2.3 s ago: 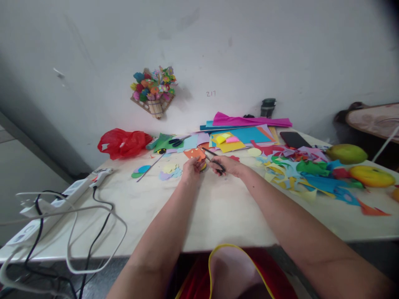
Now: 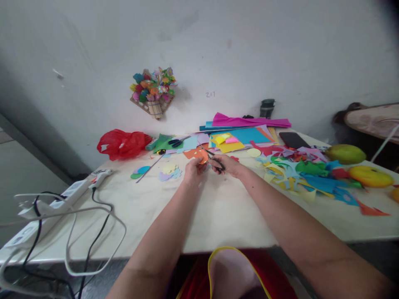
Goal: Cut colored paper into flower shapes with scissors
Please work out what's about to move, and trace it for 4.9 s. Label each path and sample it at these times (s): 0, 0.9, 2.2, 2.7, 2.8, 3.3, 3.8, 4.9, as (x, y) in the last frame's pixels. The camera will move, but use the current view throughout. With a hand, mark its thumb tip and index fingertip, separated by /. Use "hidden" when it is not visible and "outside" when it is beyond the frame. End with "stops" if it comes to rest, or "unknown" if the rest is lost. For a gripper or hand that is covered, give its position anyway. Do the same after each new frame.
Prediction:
right hand: (205, 163)/(211, 165) (204, 161)/(210, 164) (214, 167)/(220, 168) (213, 167)/(217, 168) (213, 168)/(218, 168) (212, 167)/(217, 168) (213, 168)/(217, 168) (209, 166)/(213, 164)

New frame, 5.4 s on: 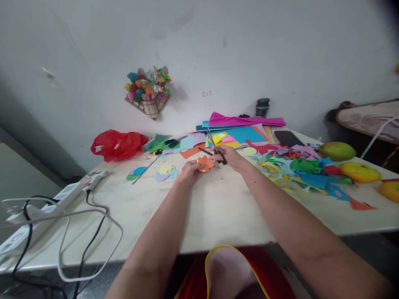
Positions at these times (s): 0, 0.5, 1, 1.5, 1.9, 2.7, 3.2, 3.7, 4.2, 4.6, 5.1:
black-handled scissors: (216, 152) (214, 154) (212, 154) (210, 158) stops
orange paper cutout: (204, 164) (206, 164) (202, 159) (194, 156) stops
left hand: (206, 165)/(205, 163) (207, 167)/(206, 165) (203, 162)/(200, 161) (196, 158)/(192, 158) (196, 159)/(193, 157) (197, 159)/(194, 156) (196, 159)/(195, 156) (196, 159)/(195, 155) (196, 158)/(195, 153) (196, 158)/(196, 153) (197, 158)/(194, 156)
right hand: (208, 158)/(212, 151) (210, 161)/(211, 154) (207, 160)/(209, 156) (204, 163)/(211, 168) (204, 167)/(211, 169) (204, 167)/(211, 169) (204, 167)/(211, 168) (204, 168)/(209, 168) (204, 167)/(207, 166) stops

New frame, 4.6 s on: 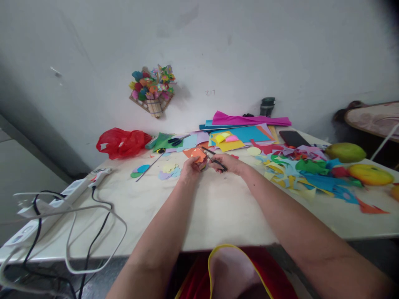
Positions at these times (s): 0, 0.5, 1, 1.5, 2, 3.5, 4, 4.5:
orange paper cutout: (196, 154) (197, 154) (199, 154) (198, 153) (198, 154) (207, 159) (204, 157) (197, 154)
left hand: (199, 157)/(199, 152) (200, 157)/(197, 155) (202, 155)/(197, 158) (201, 155)/(197, 160) (201, 156)/(197, 160) (208, 162)/(206, 161) (206, 158)/(198, 161) (200, 156)/(194, 158)
right hand: (207, 166)/(210, 165) (205, 165)/(208, 164) (205, 161)/(209, 164) (202, 161)/(207, 163) (199, 161)/(206, 163) (210, 158)/(214, 151) (207, 157)/(212, 154) (206, 157)/(211, 162)

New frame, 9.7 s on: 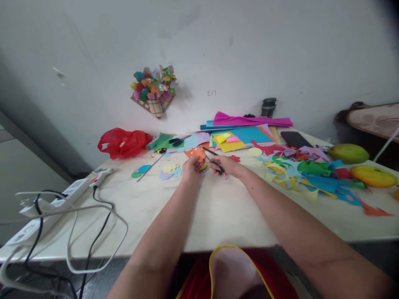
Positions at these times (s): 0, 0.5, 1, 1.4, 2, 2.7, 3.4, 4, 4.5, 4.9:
black-handled scissors: (212, 159) (212, 159) (213, 158) (213, 158) (213, 157) (213, 157) (212, 157) (212, 157) (219, 152) (218, 153)
orange paper cutout: (196, 154) (197, 154) (197, 155) (198, 154) (201, 156) (202, 156) (201, 156) (201, 156) (209, 162) (211, 164)
left hand: (200, 156)/(196, 156) (200, 156)/(196, 155) (199, 157)/(196, 155) (200, 157)/(198, 155) (202, 158)/(200, 156) (203, 157)/(199, 156) (202, 157)/(199, 157) (202, 157)/(198, 158) (210, 162)/(205, 162) (212, 165)/(209, 164)
right hand: (205, 167)/(210, 167) (206, 166)/(210, 166) (208, 166)/(210, 166) (207, 165)/(209, 165) (207, 165)/(211, 164) (206, 163)/(210, 163) (203, 164)/(208, 163) (204, 164)/(209, 163) (212, 156)/(218, 151) (215, 160)/(215, 152)

